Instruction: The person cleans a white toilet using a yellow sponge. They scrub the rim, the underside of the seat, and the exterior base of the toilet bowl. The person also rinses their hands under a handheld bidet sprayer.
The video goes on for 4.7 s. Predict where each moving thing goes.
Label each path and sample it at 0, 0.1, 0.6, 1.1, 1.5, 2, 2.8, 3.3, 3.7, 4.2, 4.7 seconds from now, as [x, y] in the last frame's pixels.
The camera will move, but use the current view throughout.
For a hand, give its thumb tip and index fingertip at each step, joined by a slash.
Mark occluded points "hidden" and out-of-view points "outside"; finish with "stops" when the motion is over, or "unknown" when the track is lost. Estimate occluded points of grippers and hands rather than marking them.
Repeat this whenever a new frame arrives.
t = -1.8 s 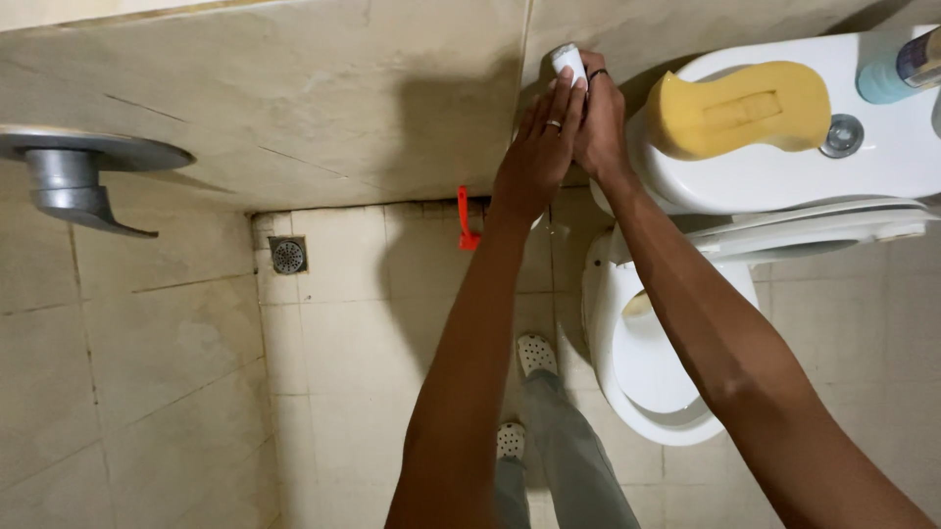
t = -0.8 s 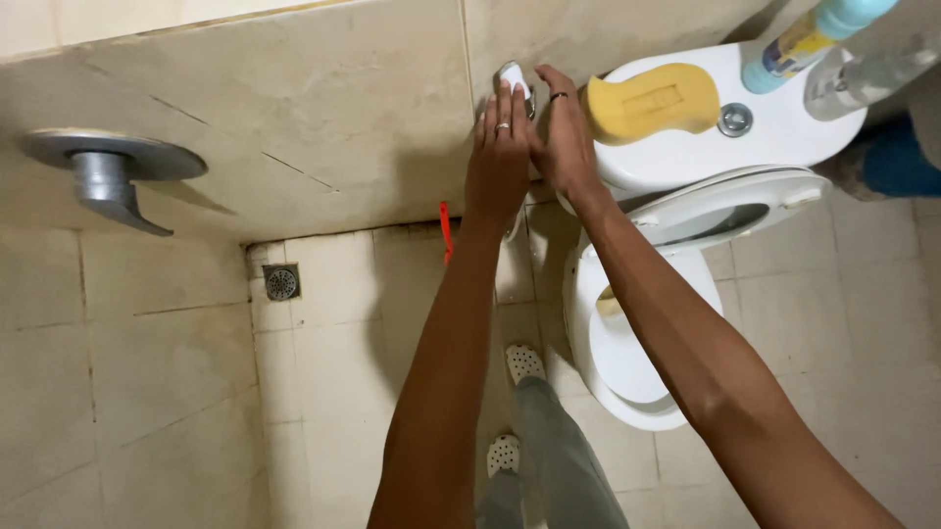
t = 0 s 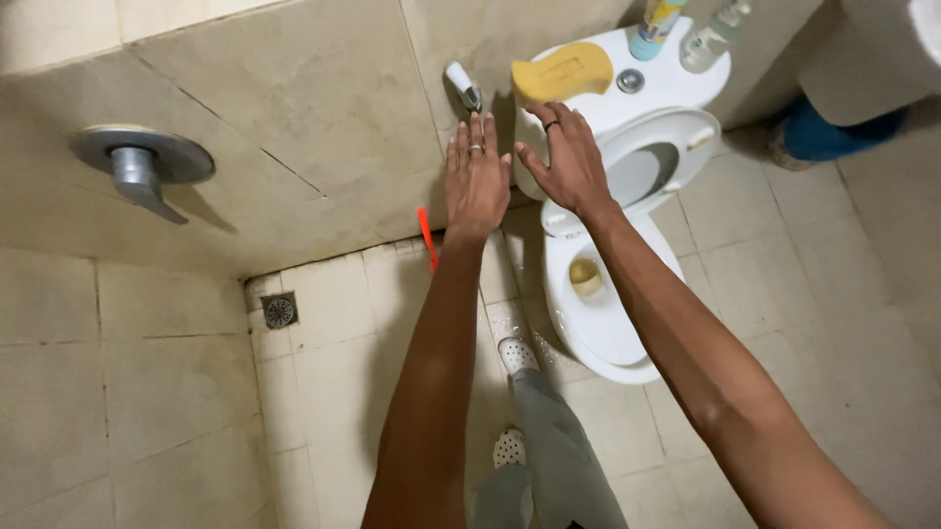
yellow sponge: [562, 73] [562, 73] [562, 73] [562, 73] [562, 73] [567, 66] [593, 58] [662, 125] [707, 208] [736, 291] [710, 309]
left hand: [507, 155]/[486, 116] [517, 160]/[497, 119] [568, 151]/[547, 108] [581, 112]/[557, 74] [578, 96]/[556, 60] [566, 98]/[547, 58] [584, 93]/[571, 46] [616, 163]/[631, 107] [670, 231]/[677, 185] [703, 306]/[705, 269] [691, 322]/[692, 293]
right hand: [519, 148]/[532, 106] [528, 157]/[544, 114] [580, 156]/[599, 113] [598, 107]/[611, 64] [585, 97]/[588, 46] [572, 103]/[570, 39] [579, 98]/[584, 31] [634, 165]/[649, 97] [674, 240]/[698, 181] [710, 315]/[728, 266] [688, 324]/[706, 289]

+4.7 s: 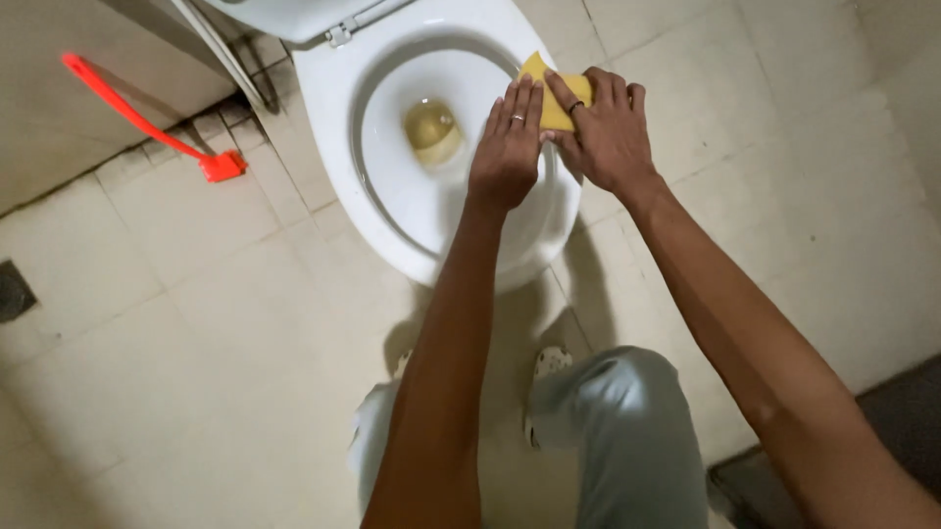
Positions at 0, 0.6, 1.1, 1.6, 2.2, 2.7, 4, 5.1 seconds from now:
yellow sponge: [562, 98] [557, 2] [547, 1] [548, 37] [568, 103] [568, 88] outside [580, 83]
left hand: [545, 132]/[534, 83] [538, 31]/outside [534, 32]/outside [534, 67]/[518, 21] [554, 129]/[538, 89] [547, 112]/[539, 62] [510, 13]/outside [548, 110]/[550, 61]
right hand: [541, 136]/[551, 71] [538, 38]/outside [532, 39]/outside [534, 71]/[533, 11] [557, 134]/[555, 83] [556, 119]/[552, 65] [519, 20]/outside [573, 106]/[568, 61]

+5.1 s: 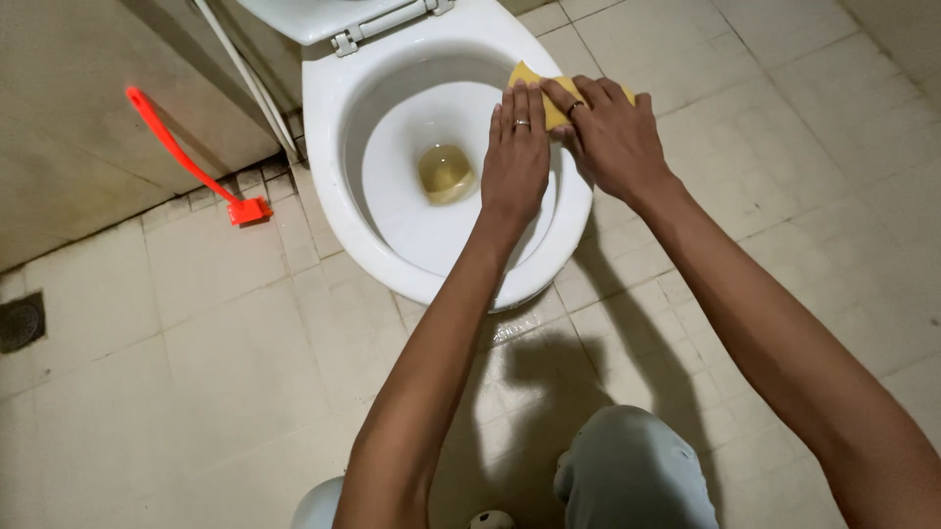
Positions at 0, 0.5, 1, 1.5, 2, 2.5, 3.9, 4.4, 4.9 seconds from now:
yellow sponge: [563, 100] [559, 85] [541, 35] [517, 16] [527, 48] [561, 99] [532, 1] outside outside
left hand: [536, 140]/[532, 85] [524, 124]/[525, 67] [507, 76]/[502, 19] [487, 54]/outside [502, 86]/[497, 33] [539, 131]/[532, 83] [527, 31]/outside [502, 13]/outside [500, 16]/outside
right hand: [560, 131]/[549, 81] [548, 117]/[541, 62] [530, 66]/[517, 7] unknown

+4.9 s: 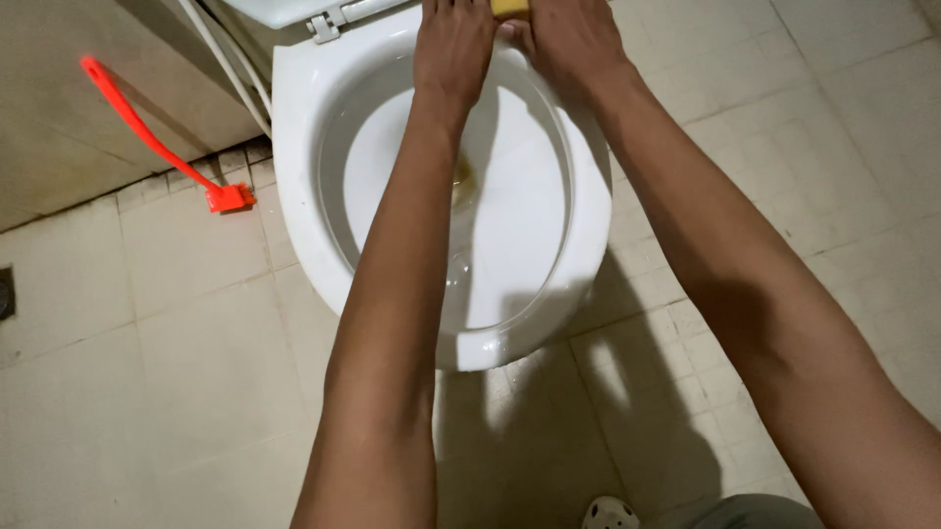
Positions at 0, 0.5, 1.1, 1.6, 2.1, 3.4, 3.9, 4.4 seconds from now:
yellow sponge: [509, 6] [512, 12] [542, 89] [551, 154] [553, 142] [531, 36] [541, 64] [556, 130]
left hand: [487, 28]/[476, 2] [479, 44]/outside [513, 124]/[518, 68] [526, 175]/[531, 127] [527, 161]/[533, 110] unknown
right hand: [496, 26]/[515, 10] [522, 29]/[539, 9] [555, 120]/[567, 64] [567, 183]/[577, 134] [569, 171]/[578, 118] [538, 37]/[538, 48] [556, 85]/[547, 50] [574, 156]/[579, 114]

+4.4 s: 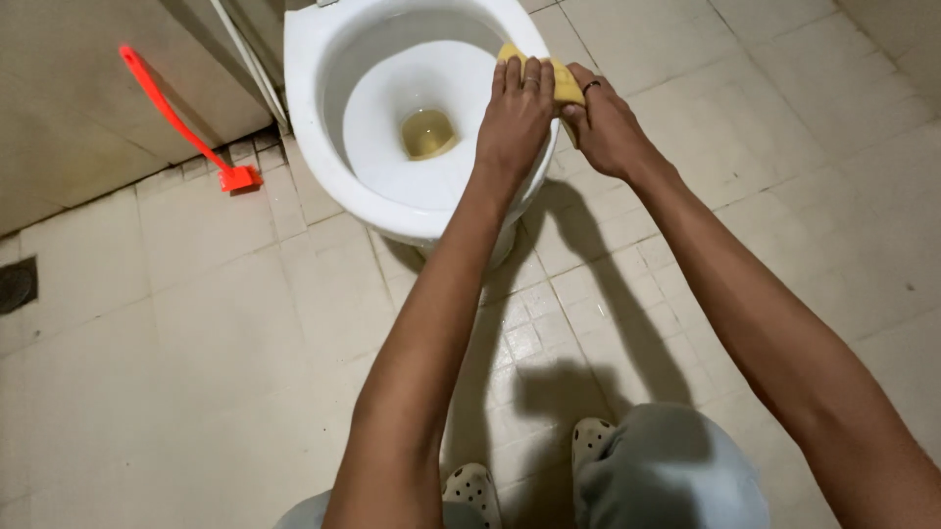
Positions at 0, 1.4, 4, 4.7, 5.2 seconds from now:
yellow sponge: [553, 81] [548, 83] [555, 62] [532, 95] [503, 110]
left hand: [543, 101]/[541, 57] [524, 109]/[530, 61] [523, 80]/[533, 50] [509, 113]/[518, 74] [474, 133]/[489, 89]
right hand: [572, 103]/[576, 63] [566, 111]/[569, 57] [564, 73]/[569, 55] [545, 117]/[550, 78] [515, 137]/[520, 93]

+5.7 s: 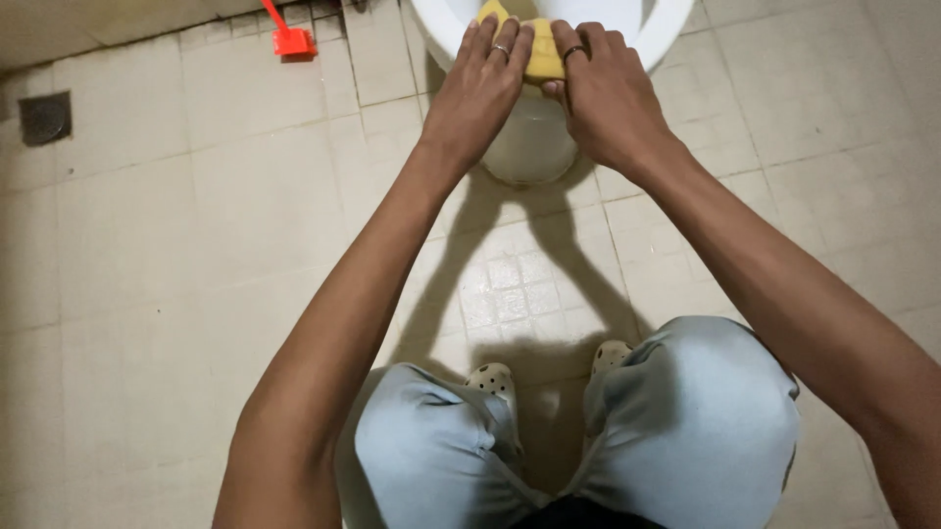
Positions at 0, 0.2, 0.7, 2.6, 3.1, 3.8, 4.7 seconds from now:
yellow sponge: [538, 49] [501, 40] [431, 13] outside outside [389, 12] outside
left hand: [498, 72]/[521, 19] [465, 67]/[485, 14] [402, 49]/outside outside outside [371, 55]/outside [369, 33]/outside
right hand: [546, 83]/[559, 24] [513, 78]/[523, 15] [445, 45]/outside outside outside [410, 42]/outside [401, 15]/outside

